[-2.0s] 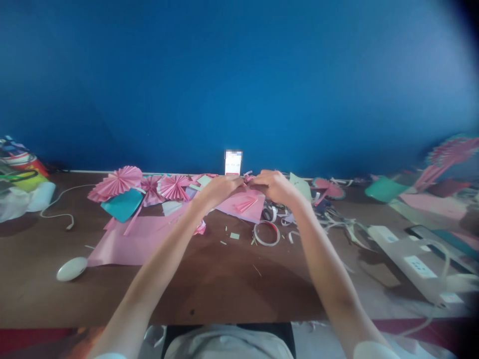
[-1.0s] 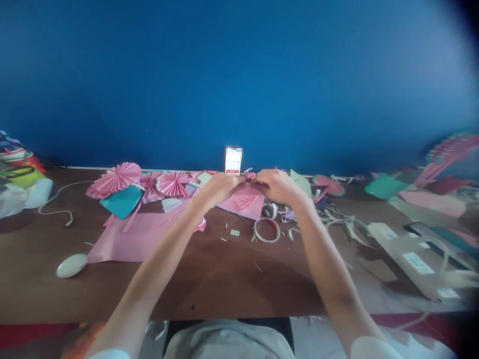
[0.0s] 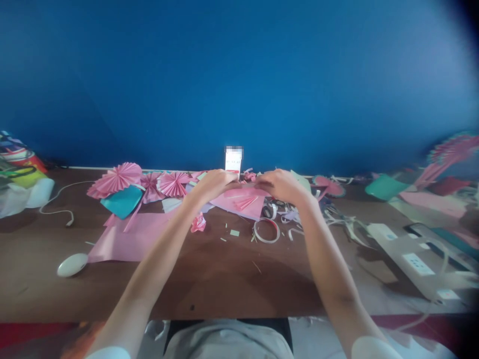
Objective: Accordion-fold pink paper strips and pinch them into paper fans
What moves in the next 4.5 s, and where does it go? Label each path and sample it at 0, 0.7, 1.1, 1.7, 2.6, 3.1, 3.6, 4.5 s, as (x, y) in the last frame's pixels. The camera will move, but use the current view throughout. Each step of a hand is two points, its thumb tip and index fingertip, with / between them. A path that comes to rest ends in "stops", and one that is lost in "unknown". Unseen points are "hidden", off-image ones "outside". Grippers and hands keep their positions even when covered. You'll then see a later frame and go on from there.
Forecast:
long pleated pink paper strip: (245, 184) (244, 186) (252, 187) (250, 182) (245, 204) (241, 205) (248, 198) (253, 185)
left hand: (243, 184)/(233, 190) (222, 181)/(225, 183) (243, 186)/(250, 183) (256, 189)/(246, 188) (259, 182)/(260, 190) (257, 180)/(253, 194) (260, 188)/(259, 181) (258, 189)/(251, 195)
right hand: (257, 185)/(254, 187) (267, 181)/(261, 182) (257, 183)/(251, 183) (256, 181)/(251, 167) (258, 171)/(253, 170) (253, 175)/(250, 172) (256, 171)/(253, 167) (269, 161)/(264, 161)

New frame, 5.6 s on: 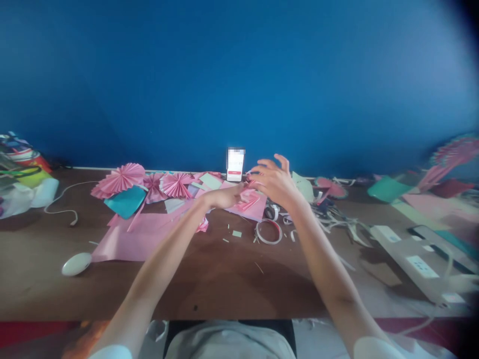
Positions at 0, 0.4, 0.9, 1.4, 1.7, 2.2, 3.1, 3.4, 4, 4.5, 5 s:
long pleated pink paper strip: (247, 186) (247, 187) (242, 190) (247, 186) (250, 182) (250, 181) (251, 176) (253, 178) (255, 177) (253, 180) (257, 177)
left hand: (243, 198)/(251, 187) (242, 194)/(241, 197) (226, 200)/(230, 205) (243, 190)/(248, 185) (242, 186)/(245, 189) (250, 190)/(249, 185) (254, 181)/(254, 179) (254, 181)/(248, 183) (254, 187)/(251, 184) (246, 186)/(239, 191) (251, 189)/(245, 189)
right hand: (254, 181)/(249, 182) (252, 185)/(251, 189) (266, 179)/(262, 185) (263, 181)/(253, 179) (261, 184)/(258, 174) (257, 183)/(257, 180) (257, 174)/(258, 172) (260, 169)/(260, 172) (263, 168)/(264, 164) (268, 163)/(271, 165) (268, 163)/(271, 164)

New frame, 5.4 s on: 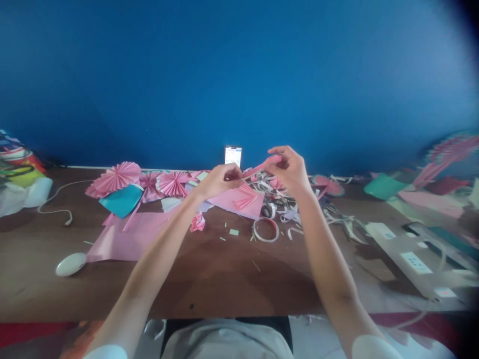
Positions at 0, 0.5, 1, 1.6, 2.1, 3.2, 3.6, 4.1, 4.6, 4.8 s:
long pleated pink paper strip: (255, 171) (254, 173) (251, 177) (256, 175) (253, 181) (262, 174) (263, 174) (268, 171) stops
left hand: (247, 184)/(241, 182) (256, 178)/(252, 185) (257, 177)/(251, 189) (255, 179)/(251, 182) (252, 185)/(251, 187) (256, 185)/(249, 189) (258, 193)/(256, 190) (257, 195)/(248, 199) (254, 193)/(250, 186) (254, 193)/(254, 186)
right hand: (262, 165)/(268, 155) (255, 169)/(260, 153) (252, 173)/(255, 159) (265, 164)/(270, 151) (270, 163)/(271, 164) (277, 157)/(274, 157) (267, 163)/(273, 147) (271, 159)/(281, 140) (274, 157)/(284, 139) (272, 157)/(280, 141)

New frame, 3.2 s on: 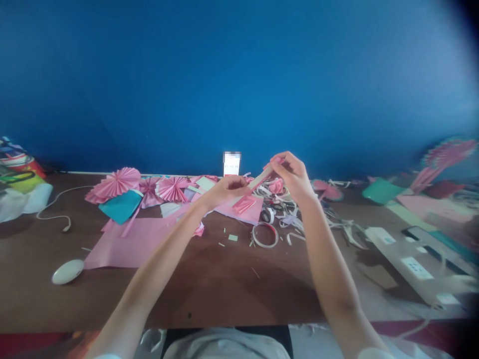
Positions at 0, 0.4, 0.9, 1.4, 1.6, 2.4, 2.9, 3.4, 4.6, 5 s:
long pleated pink paper strip: (259, 179) (261, 180) (265, 176) (265, 174) (263, 174) (254, 180) (251, 181) (252, 182) (254, 184) (256, 189)
left hand: (253, 190)/(247, 194) (256, 198)/(254, 195) (254, 200)/(247, 204) (252, 198)/(248, 191) (252, 198)/(252, 191) (254, 190)/(253, 195) (254, 187)/(252, 196) (252, 187)/(250, 195) (252, 201)/(252, 203) (254, 207)/(254, 204)
right hand: (273, 162)/(271, 162) (264, 169)/(270, 153) (268, 165)/(278, 146) (271, 163)/(281, 145) (269, 163)/(277, 147) (253, 174)/(251, 166) (254, 169)/(250, 170) (261, 164)/(253, 168) (266, 161)/(264, 159) (267, 161)/(265, 168)

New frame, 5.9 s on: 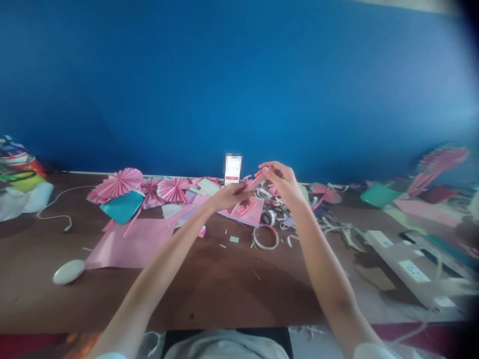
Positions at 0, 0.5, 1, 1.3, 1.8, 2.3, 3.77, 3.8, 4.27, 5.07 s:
long pleated pink paper strip: (248, 189) (234, 174) (228, 173) (227, 174) (234, 180) stops
short pleated pink paper strip: (245, 208) (245, 208) (245, 206) (248, 187) (253, 165) (254, 171) (244, 177) (244, 177) (245, 173) (247, 170)
left hand: (254, 193)/(251, 197) (238, 178)/(241, 180) (232, 171)/(237, 174) (231, 171)/(236, 172) (237, 179)/(235, 176) (240, 180)/(232, 181) (241, 178)/(236, 172) (242, 178)/(237, 172) (243, 181)/(242, 176) (240, 180)/(243, 176)
right hand: (264, 168)/(260, 168) (261, 176)/(259, 171) (254, 206)/(248, 205) (255, 193)/(253, 194) (257, 176)/(261, 170) (256, 179)/(259, 173) (245, 182)/(247, 180) (245, 182)/(247, 180) (244, 182)/(248, 179) (247, 176)/(250, 176)

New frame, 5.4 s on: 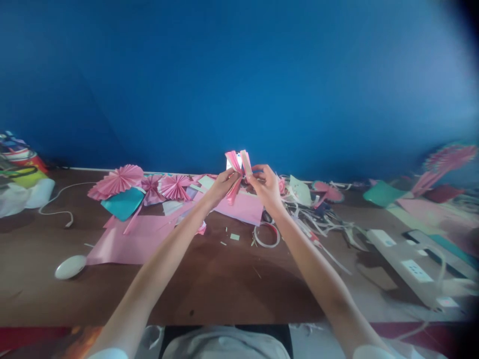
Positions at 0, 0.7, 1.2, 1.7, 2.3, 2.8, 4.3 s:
long pleated pink paper strip: (235, 175) (233, 169) (231, 165) (234, 171) (226, 169) (208, 154) (238, 169)
short pleated pink paper strip: (247, 168) (246, 169) (251, 166) (253, 168) (250, 167) (247, 183) (248, 193)
right hand: (248, 175)/(252, 171) (246, 177)/(249, 171) (251, 175)/(254, 173) (255, 175)/(256, 176) (247, 176)/(249, 174) (262, 167)/(261, 181) (248, 175)/(249, 175)

